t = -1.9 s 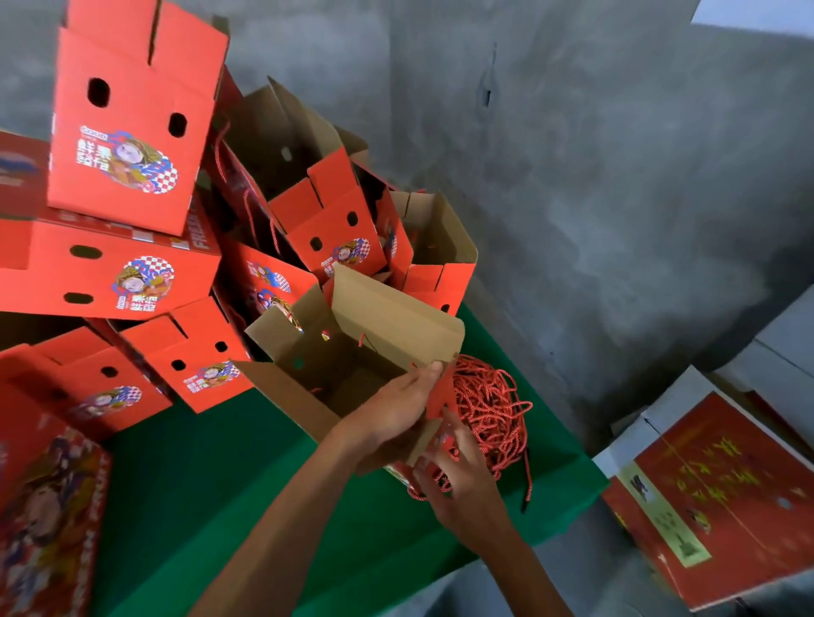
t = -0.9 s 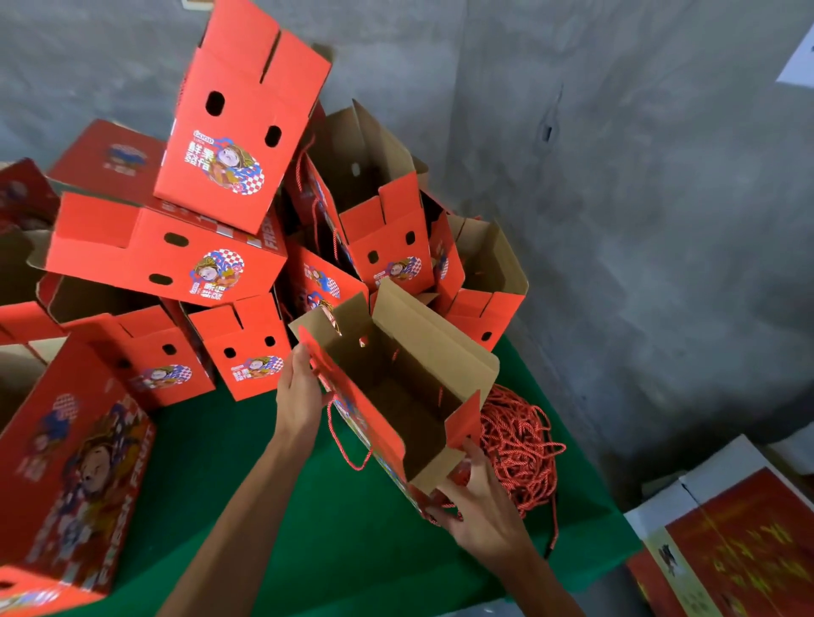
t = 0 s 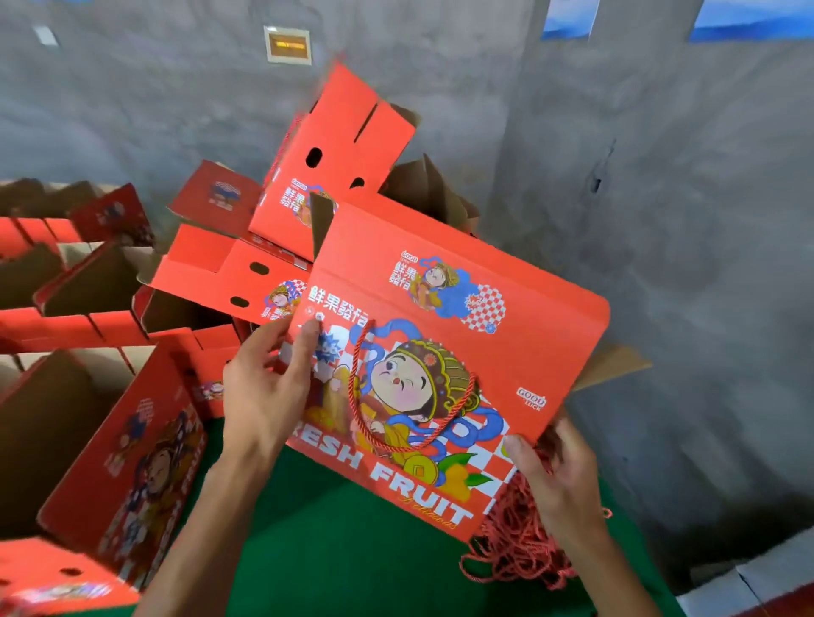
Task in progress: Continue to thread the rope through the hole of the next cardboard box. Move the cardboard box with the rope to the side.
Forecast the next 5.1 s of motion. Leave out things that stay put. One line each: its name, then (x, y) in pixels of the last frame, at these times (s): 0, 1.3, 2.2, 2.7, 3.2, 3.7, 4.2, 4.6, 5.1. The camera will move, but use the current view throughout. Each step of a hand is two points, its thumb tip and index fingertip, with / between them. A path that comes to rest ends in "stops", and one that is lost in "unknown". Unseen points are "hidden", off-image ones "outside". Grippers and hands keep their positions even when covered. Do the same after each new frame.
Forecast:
red cardboard fruit box: (439, 369) (244, 78) (229, 111) hidden hidden hidden hidden hidden hidden
red cardboard fruit box: (92, 477) (92, 477) outside (213, 499) (380, 491) (391, 492) (364, 491) (330, 491) (305, 475)
left hand: (308, 323)/(304, 325) (168, 92)/(177, 73) (161, 387)/(153, 400) (279, 423)/(283, 431) (409, 429)/(422, 435) (424, 431)/(428, 432) (368, 435)/(370, 451) (342, 434)/(344, 441) (321, 439)/(328, 438)
right hand: (505, 437)/(512, 402) (205, 87)/(229, 77) (279, 308)/(268, 306) (318, 359)/(308, 357) (418, 425)/(410, 424) (472, 533)/(470, 526) (425, 487)/(423, 496) (431, 532)/(437, 515) (350, 554)/(347, 542)

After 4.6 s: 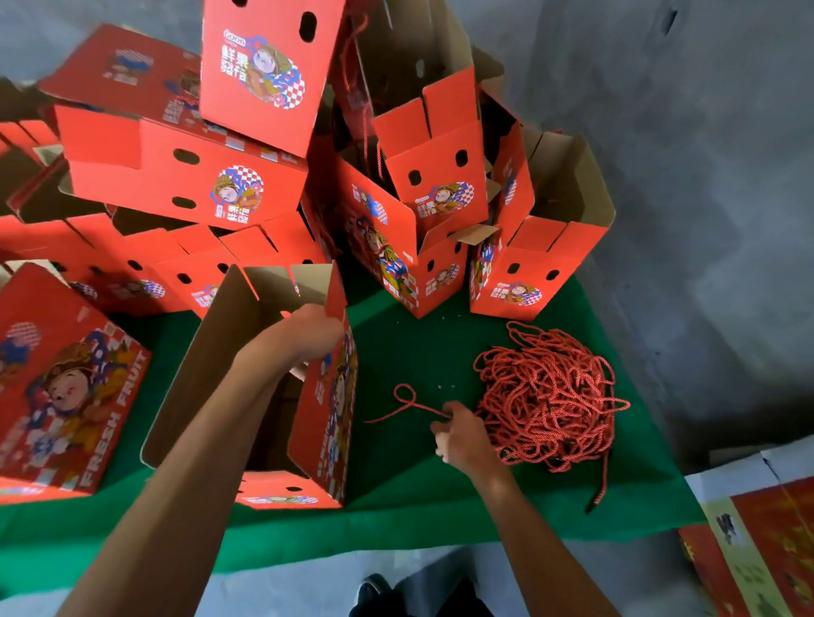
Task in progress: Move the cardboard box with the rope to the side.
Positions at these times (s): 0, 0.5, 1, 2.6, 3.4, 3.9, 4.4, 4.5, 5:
red cardboard fruit box: (270, 388) (249, 380) (253, 375) (256, 385) (242, 384) stops
red rope handle: (410, 402) (415, 403) (425, 407) (387, 400) (377, 400) (380, 403) (352, 379) (345, 378) (345, 374)
left hand: (329, 332)/(335, 339) (309, 337)/(317, 337) (282, 334)/(294, 346) (308, 353)/(314, 371) (304, 394)/(298, 386) (300, 397)/(283, 390) (298, 404)/(289, 394) (292, 401)/(291, 395) (299, 366)/(305, 390)
right hand: (435, 423)/(443, 407) (357, 441)/(356, 430) (337, 389)/(341, 386) (422, 421)/(433, 401) (408, 430)/(406, 436) (396, 460)/(409, 471) (338, 418)/(337, 422) (328, 417)/(327, 421) (326, 412)/(325, 424)

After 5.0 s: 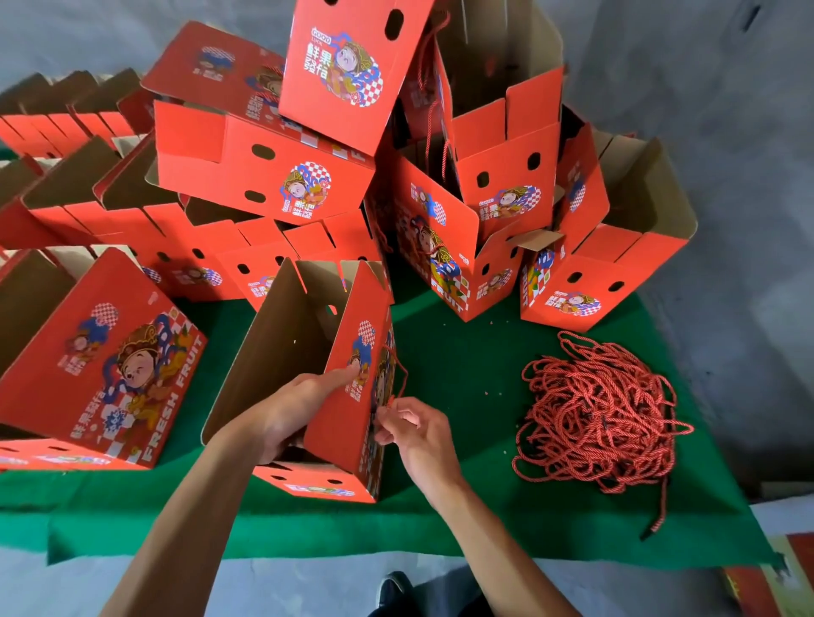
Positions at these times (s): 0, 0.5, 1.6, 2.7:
red cardboard fruit box: (315, 379) (315, 378) (316, 387) (333, 381)
left hand: (364, 365)/(364, 389) (371, 396)/(371, 410) (251, 338)/(278, 323) (396, 349)/(394, 344)
right hand: (382, 411)/(381, 424) (369, 414)/(374, 426) (507, 433)/(510, 438) (439, 429)/(451, 401)

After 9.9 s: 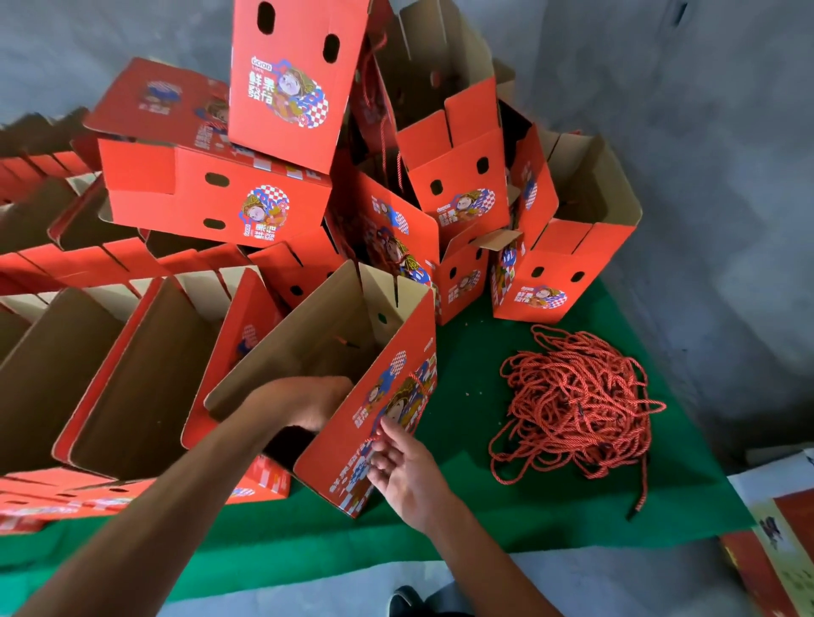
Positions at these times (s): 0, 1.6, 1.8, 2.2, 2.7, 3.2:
red cardboard fruit box: (341, 384) hidden (460, 361) (586, 265) (632, 64) outside

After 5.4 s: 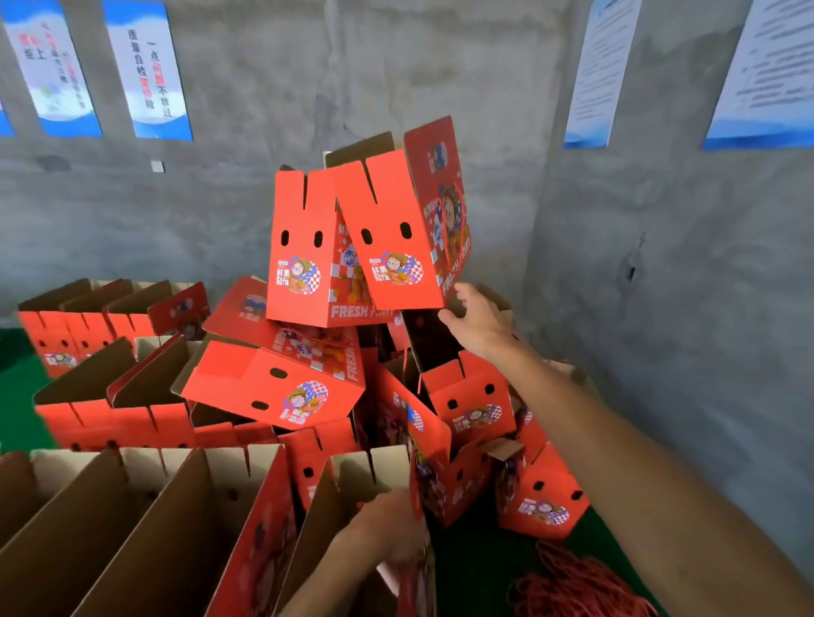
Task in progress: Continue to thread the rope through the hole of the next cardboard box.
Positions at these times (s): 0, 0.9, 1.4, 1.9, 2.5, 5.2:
red cardboard fruit box: (362, 534) (410, 614) outside outside outside hidden
left hand: (413, 521)/(410, 533) (480, 532)/(468, 518) (466, 542)/(456, 515) (434, 547)/(436, 541) (436, 538)/(434, 517) unknown
right hand: (442, 311)/(452, 286) (512, 579)/(503, 553) outside outside (450, 580)/(450, 593) (445, 546)/(459, 534)

